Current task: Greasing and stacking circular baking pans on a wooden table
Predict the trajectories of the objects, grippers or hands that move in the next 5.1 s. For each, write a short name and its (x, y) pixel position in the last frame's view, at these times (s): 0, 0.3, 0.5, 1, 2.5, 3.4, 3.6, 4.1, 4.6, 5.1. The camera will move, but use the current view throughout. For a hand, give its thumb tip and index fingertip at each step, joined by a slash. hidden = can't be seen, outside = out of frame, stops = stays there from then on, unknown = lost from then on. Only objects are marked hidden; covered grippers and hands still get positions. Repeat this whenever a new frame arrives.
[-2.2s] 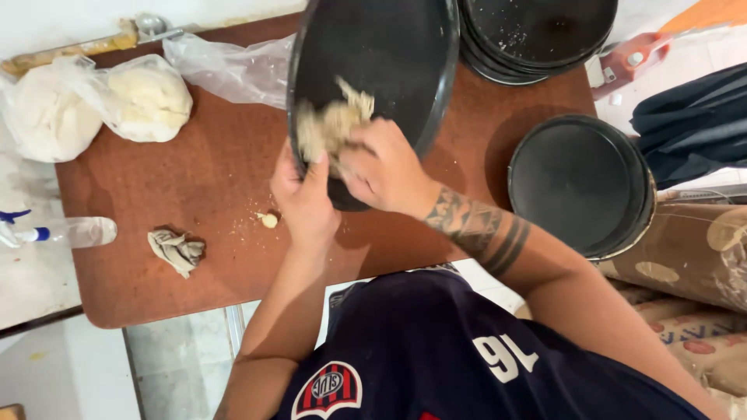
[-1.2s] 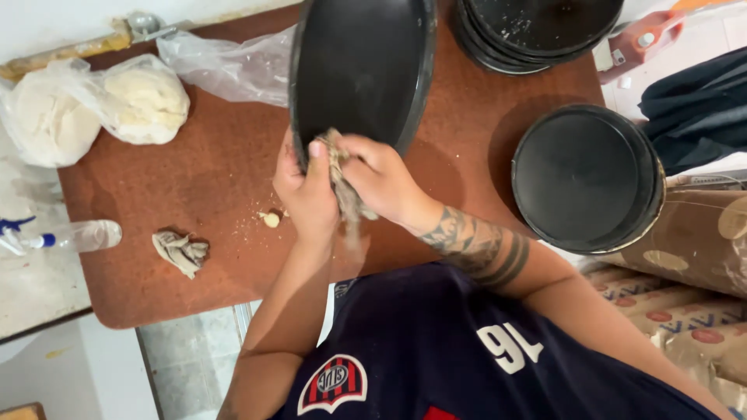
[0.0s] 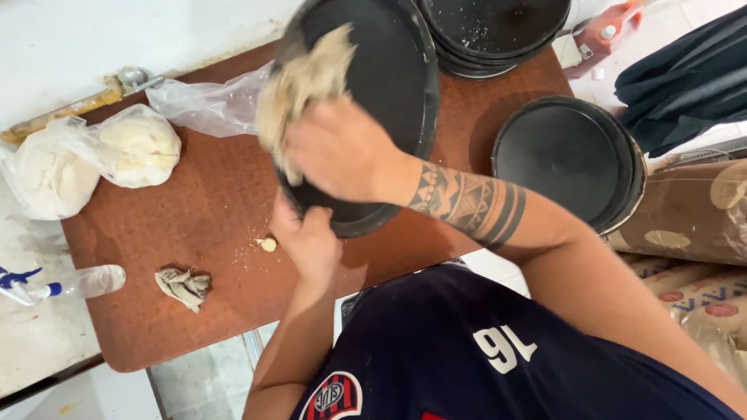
round black baking pan: (364, 107) (315, 122) (299, 117) (316, 146) (551, 101) (564, 163) stops
frayed beige rag: (301, 96) (360, 46) (362, 159) (311, 78) (659, 185) (706, 212) (664, 220) (534, 238) (376, 229) (371, 220)
left hand: (328, 212)/(310, 178) (312, 227)/(285, 194) (307, 218)/(266, 177) (310, 211)/(273, 191) (431, 140)/(423, 145) (496, 173)/(467, 157) (499, 171)/(471, 157) (448, 209)/(449, 200) (369, 203)/(381, 206) (358, 193)/(369, 205)
right hand: (299, 131)/(297, 149) (366, 48)/(369, 48) (360, 160)/(368, 156) (312, 61)/(309, 57) (686, 168)/(675, 158) (715, 216)/(713, 213) (681, 220)/(678, 219) (545, 233)/(534, 226) (416, 250)/(416, 215) (411, 259)/(411, 225)

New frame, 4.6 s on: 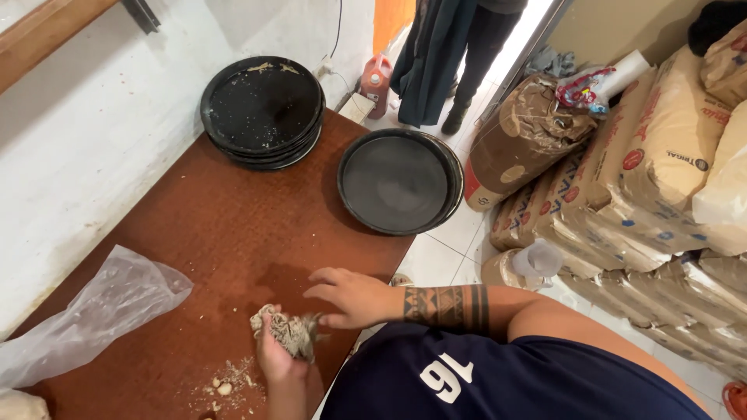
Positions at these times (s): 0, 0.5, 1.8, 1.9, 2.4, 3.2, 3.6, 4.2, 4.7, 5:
frayed beige rag: (287, 331) (273, 328) (278, 323) (283, 323) (290, 319) (279, 308) (274, 304) (316, 294) (328, 252) (336, 261)
left hand: (265, 315)/(280, 309) (242, 315)/(266, 316) (282, 327)/(277, 320) (294, 327)/(284, 314) (281, 337)/(272, 320) (243, 313)/(235, 315) (231, 303)/(218, 301) (283, 331)/(271, 323) outside outside
right hand: (323, 323)/(305, 295) (325, 334)/(312, 306) (325, 322)/(309, 285) (321, 335)/(301, 291) (310, 310)/(301, 301) (325, 291)/(310, 290) (320, 286)/(317, 278) (337, 242)/(332, 240) (340, 223)/(335, 219) (348, 220)/(345, 226)

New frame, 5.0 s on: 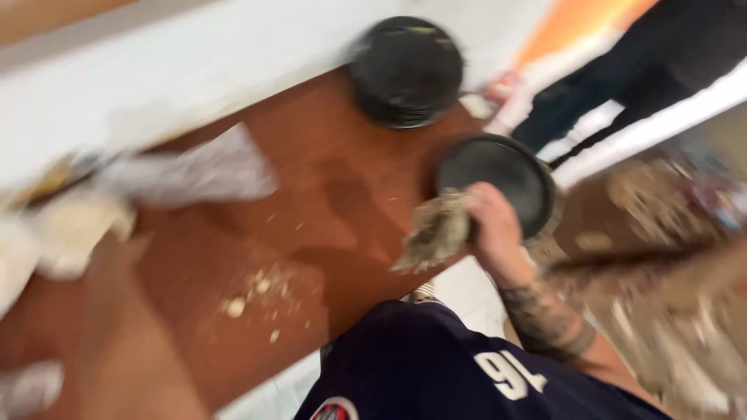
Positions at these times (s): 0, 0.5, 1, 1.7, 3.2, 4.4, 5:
round black baking pan: (409, 64) (409, 64) (409, 64) (409, 64) (420, 64) (359, 104) (218, 271)
frayed beige rag: (437, 230) (414, 250) (391, 238) (388, 239) (531, 186) (539, 180) (445, 214)
left hand: (143, 250)/(107, 242) (351, 246)/(348, 207) (367, 248)/(375, 234) (373, 234)/(380, 216) (400, 99)/(396, 112) (310, 130)/(312, 139) (172, 320)/(189, 317)
right hand: (467, 200)/(461, 204) (400, 245)/(402, 239) (419, 250)/(420, 225) (397, 266)/(387, 236) (545, 168)/(521, 166) (551, 165)/(530, 161) (451, 194)/(424, 196)

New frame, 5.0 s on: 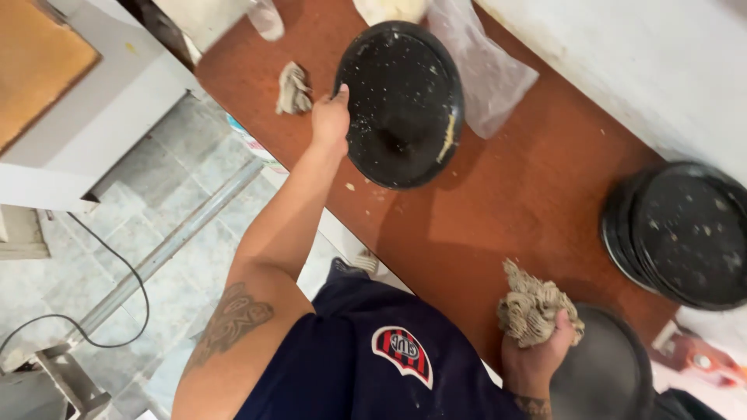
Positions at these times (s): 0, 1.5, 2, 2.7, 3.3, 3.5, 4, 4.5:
round black baking pan: (398, 105) (542, 171) (662, 273) (728, 252) (713, 204) (729, 179) (649, 183) (638, 164)
frayed beige rag: (535, 309) (596, 244) (635, 204) (719, 232) (673, 187) (654, 220) (633, 216) (501, 199)
left hand: (348, 84)/(353, 98) (450, 148)/(450, 137) (561, 218)/(567, 187) (595, 210)/(599, 173) (556, 173)/(563, 135) (559, 160)/(563, 117) (535, 144)/(537, 122) (523, 143)/(530, 119)
right hand: (565, 311)/(546, 281) (575, 247)/(611, 243) (597, 225)/(619, 197) (695, 244)/(721, 221) (646, 210)/(663, 192) (620, 227)/(639, 224) (669, 236)/(673, 223) (503, 221)/(506, 228)

